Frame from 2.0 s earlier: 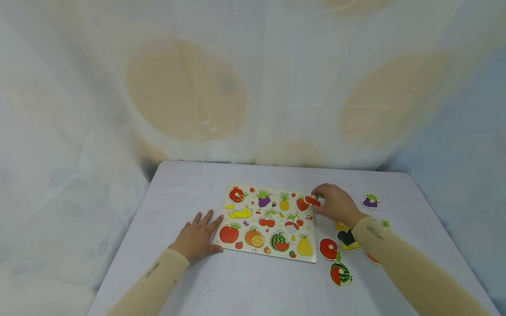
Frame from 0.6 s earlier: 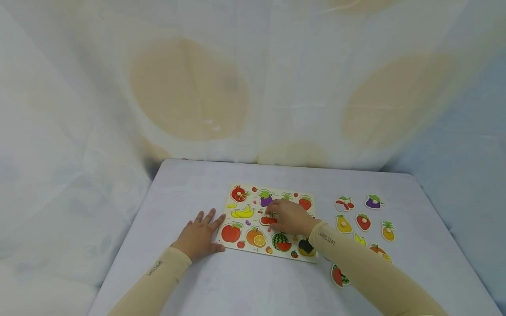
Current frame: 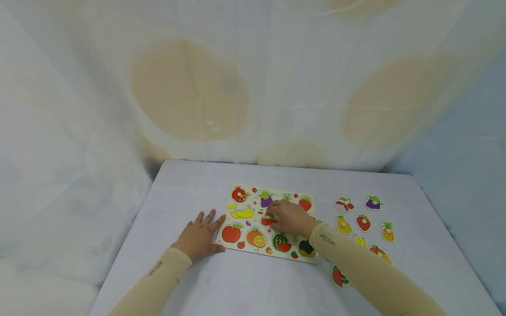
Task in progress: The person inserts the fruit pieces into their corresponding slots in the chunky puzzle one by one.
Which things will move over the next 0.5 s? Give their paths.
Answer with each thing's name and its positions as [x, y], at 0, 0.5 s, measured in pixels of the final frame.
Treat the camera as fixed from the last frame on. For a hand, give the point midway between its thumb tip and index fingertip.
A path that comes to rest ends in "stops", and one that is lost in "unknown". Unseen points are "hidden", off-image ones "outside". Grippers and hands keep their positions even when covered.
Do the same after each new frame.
right hand: [269, 222] [281, 215]

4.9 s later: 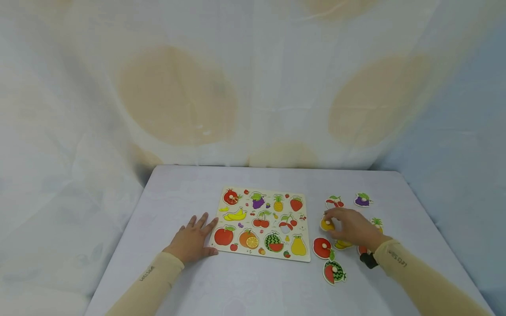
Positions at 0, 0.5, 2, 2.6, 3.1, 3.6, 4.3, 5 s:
yellow pear puzzle piece: [327, 224] [315, 232] [299, 246] stops
right hand: [326, 228] [313, 237] [298, 250] [304, 245] [333, 230] [353, 224] stops

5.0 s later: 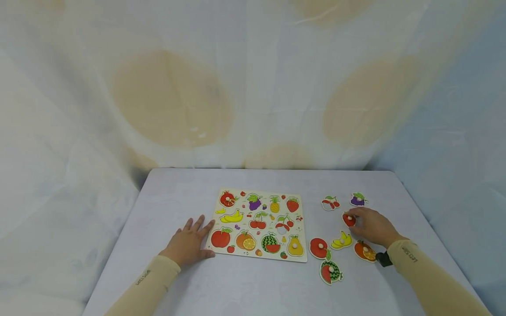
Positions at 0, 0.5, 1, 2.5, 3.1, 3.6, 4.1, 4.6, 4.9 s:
red strawberry puzzle piece: [349, 219] [349, 219] [349, 219] [331, 210] [313, 209] [302, 208] [295, 204] stops
right hand: [348, 223] [348, 222] [347, 222] [331, 216] [312, 213] [302, 212] [295, 208] stops

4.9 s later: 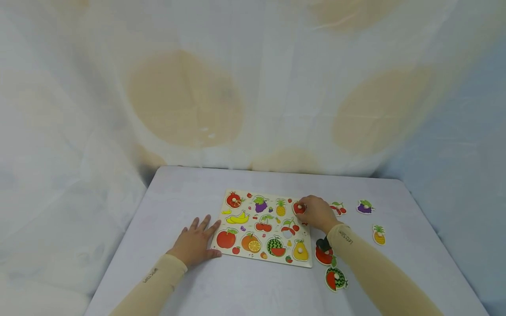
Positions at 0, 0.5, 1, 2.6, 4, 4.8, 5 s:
right hand: [299, 211] [299, 212] [299, 212] [335, 212] stops

